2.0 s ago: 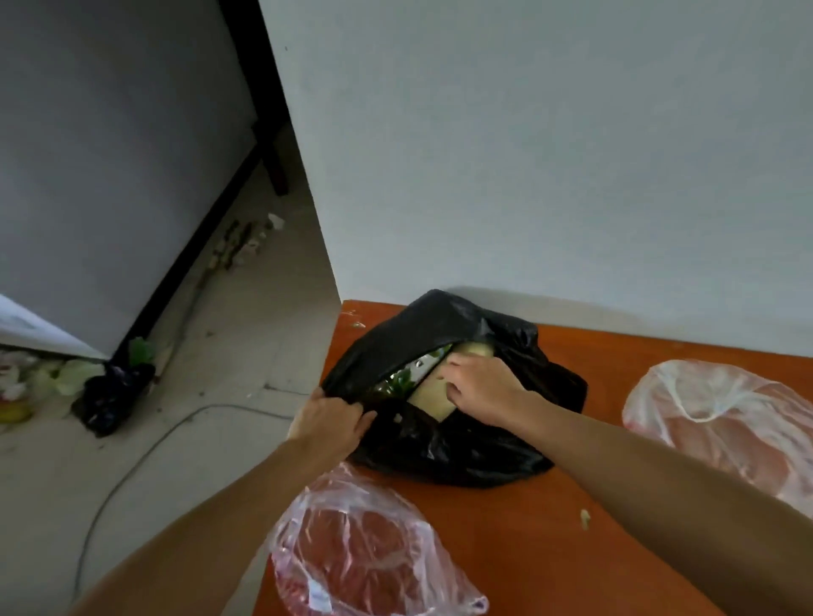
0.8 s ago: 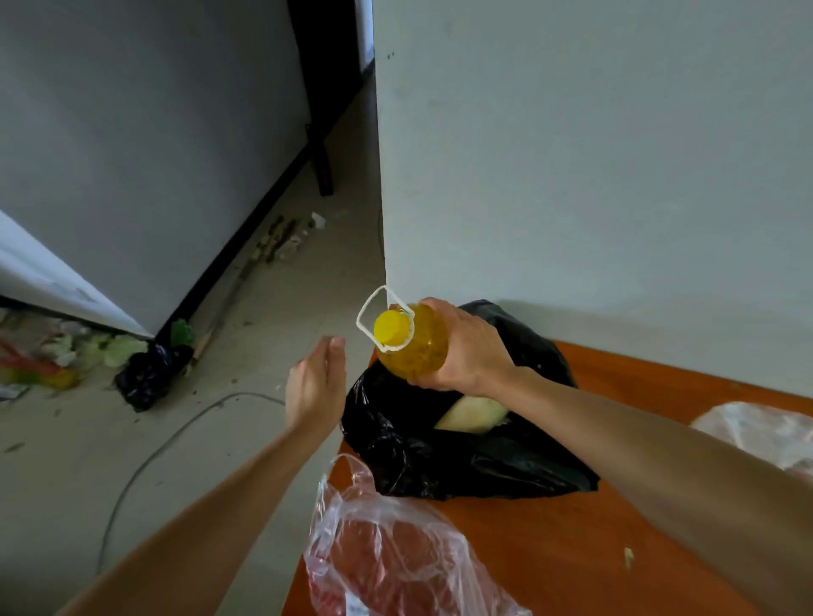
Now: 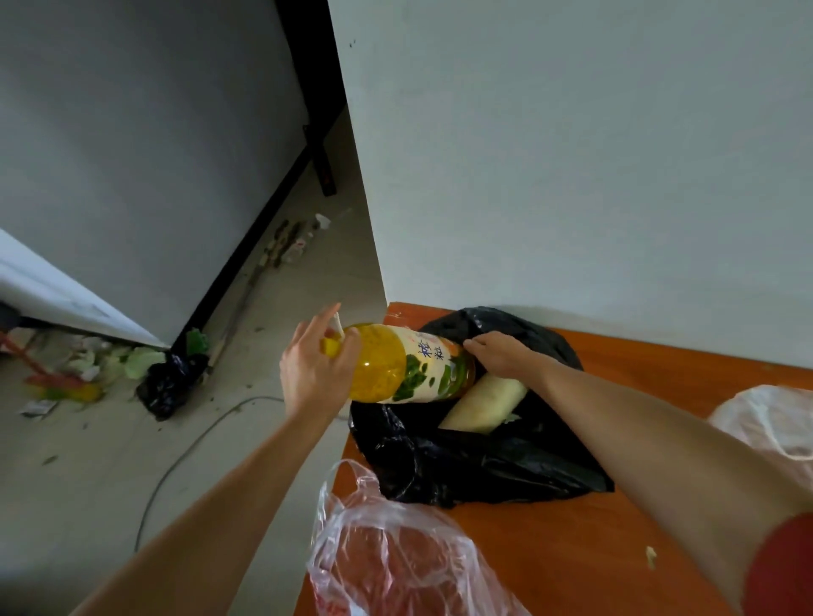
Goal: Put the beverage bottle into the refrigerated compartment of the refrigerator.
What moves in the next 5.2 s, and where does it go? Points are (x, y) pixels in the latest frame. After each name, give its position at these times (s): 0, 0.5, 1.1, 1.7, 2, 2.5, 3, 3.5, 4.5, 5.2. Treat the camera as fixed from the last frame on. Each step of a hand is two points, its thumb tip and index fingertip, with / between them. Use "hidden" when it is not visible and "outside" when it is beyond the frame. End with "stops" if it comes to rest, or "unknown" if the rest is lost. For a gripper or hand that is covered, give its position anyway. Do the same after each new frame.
orange juice bottle: (404, 365) (378, 367) (403, 347) outside hidden hidden hidden hidden hidden hidden
left hand: (351, 326)/(339, 301) (309, 338)/(298, 319) (314, 297)/(301, 272) outside/(776, 506) unknown
right hand: (467, 343)/(470, 361) (437, 326)/(451, 359) (467, 303)/(482, 336) outside unknown

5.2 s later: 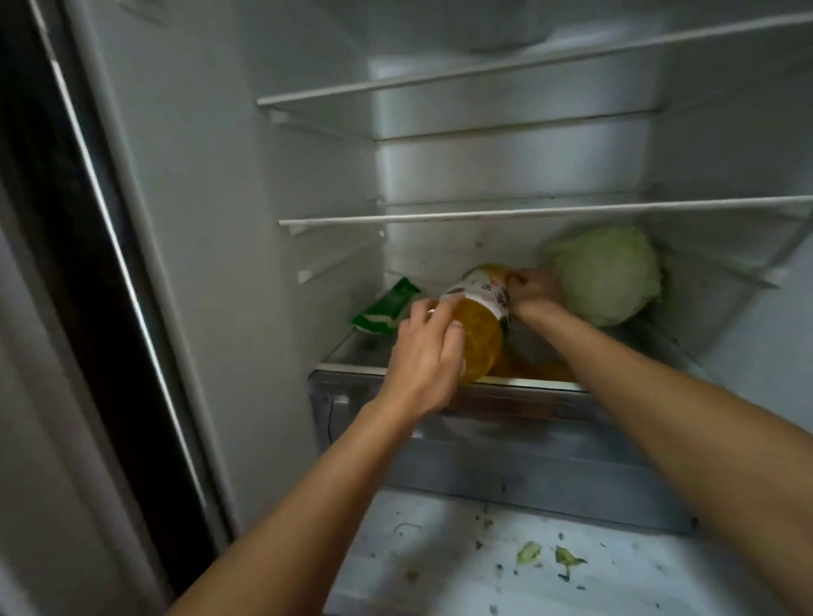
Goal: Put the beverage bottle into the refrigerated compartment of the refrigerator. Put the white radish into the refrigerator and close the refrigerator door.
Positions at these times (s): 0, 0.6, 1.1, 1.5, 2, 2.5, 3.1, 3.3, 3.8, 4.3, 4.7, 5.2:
orange juice bottle: (478, 318) (486, 294) (481, 294) (481, 307) (481, 307) hidden hidden hidden hidden hidden hidden hidden
left hand: (455, 318)/(458, 292) (478, 295)/(476, 275) (481, 295)/(466, 274) (425, 395)/(418, 388) outside unknown
right hand: (505, 276)/(502, 285) (492, 267)/(484, 271) (526, 300)/(532, 297) (523, 375)/(529, 362) outside unknown

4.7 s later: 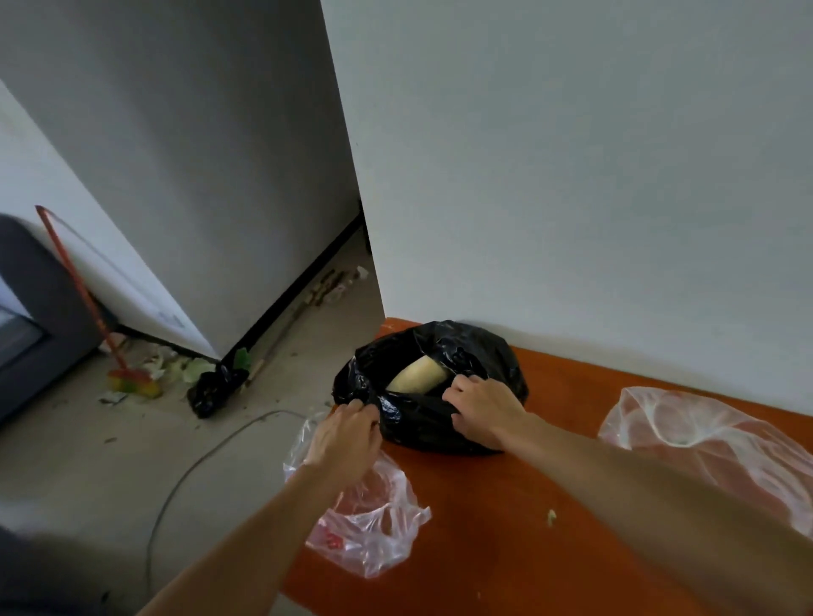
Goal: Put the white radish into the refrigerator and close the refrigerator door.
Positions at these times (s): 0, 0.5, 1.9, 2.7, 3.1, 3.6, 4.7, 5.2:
white radish: (418, 376) (407, 386) (404, 353) (459, 265) (607, 285) outside hidden hidden
black plastic bag: (429, 385) (429, 385) (429, 407) (449, 396) (449, 396) (449, 396) hidden hidden
left hand: (375, 416)/(377, 416) (369, 435)/(371, 424) (381, 335)/(371, 335) (404, 288)/(402, 301) (513, 304)/(503, 305) outside unknown
right hand: (452, 407)/(444, 394) (434, 393)/(404, 361) (470, 415)/(492, 378) (441, 282)/(477, 244) (574, 311)/(631, 248) unknown

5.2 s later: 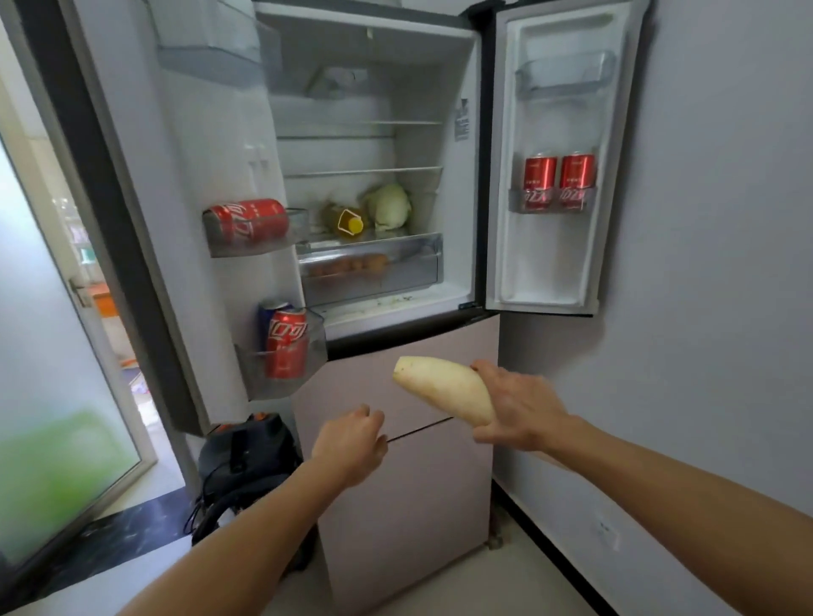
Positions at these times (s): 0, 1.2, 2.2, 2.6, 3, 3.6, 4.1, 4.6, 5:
white radish: (480, 404) (392, 159) (361, 160) stops
left refrigerator door: (191, 203) (191, 203) (191, 203) (191, 203) (191, 203) (191, 203) (191, 203) (188, 201) (262, 212)
left hand: (387, 431)/(377, 423) (347, 178)/(337, 167) (343, 177)/(330, 180) (341, 195)/(331, 171) (341, 236)/(336, 227) (315, 294)/(304, 300) (167, 323)/(141, 311) (176, 287)/(144, 287) (245, 314)/(213, 283)
right hand: (468, 432)/(470, 369) (381, 166)/(387, 148) (371, 158)/(374, 150) (360, 159)/(365, 153) (373, 191)/(370, 178) (341, 272)/(341, 267) (252, 344)/(260, 340) (269, 362)/(276, 348) (345, 344)/(345, 323)

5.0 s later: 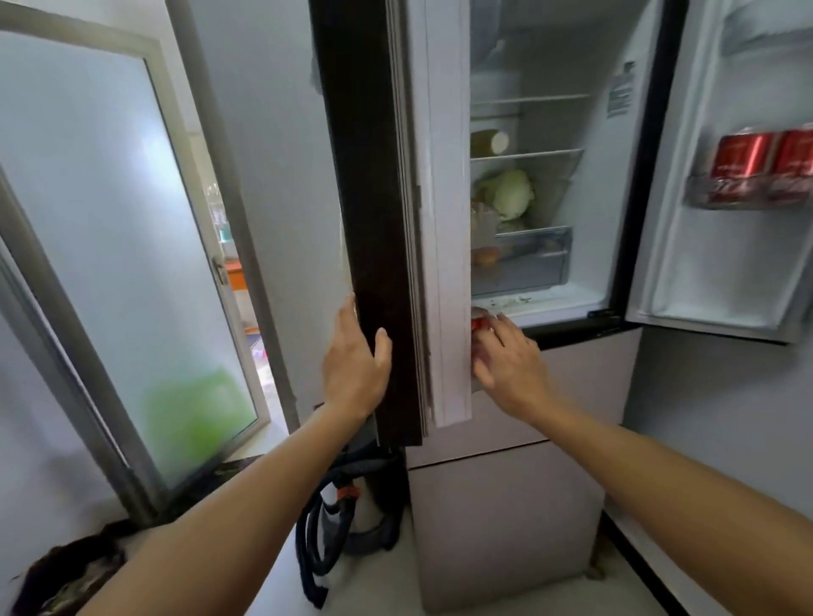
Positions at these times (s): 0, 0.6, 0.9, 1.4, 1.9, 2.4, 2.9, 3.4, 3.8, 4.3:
left refrigerator door: (394, 210) (452, 188) (439, 181) (427, 181) (432, 183) (451, 177) stops
right refrigerator door: (737, 165) (737, 165) (737, 165) (737, 165) (737, 165) (737, 165) (786, 140) outside (798, 145) (688, 147)
left hand: (381, 326)/(352, 290) (489, 258)/(482, 244) (488, 251)/(477, 228) (480, 254)/(478, 226) (474, 254)/(478, 226) (617, 285)/(619, 275) (804, 203)/(803, 174) (767, 197)/(752, 187) (651, 237)/(640, 207) (600, 221)/(581, 195)
right hand: (477, 361)/(476, 336) (549, 292)/(556, 261) (542, 269)/(546, 233) (511, 256)/(517, 225) (505, 252)/(513, 221) (675, 275)/(679, 267) outside (806, 249)/outside (725, 295)/(769, 253) (619, 280)/(619, 249)

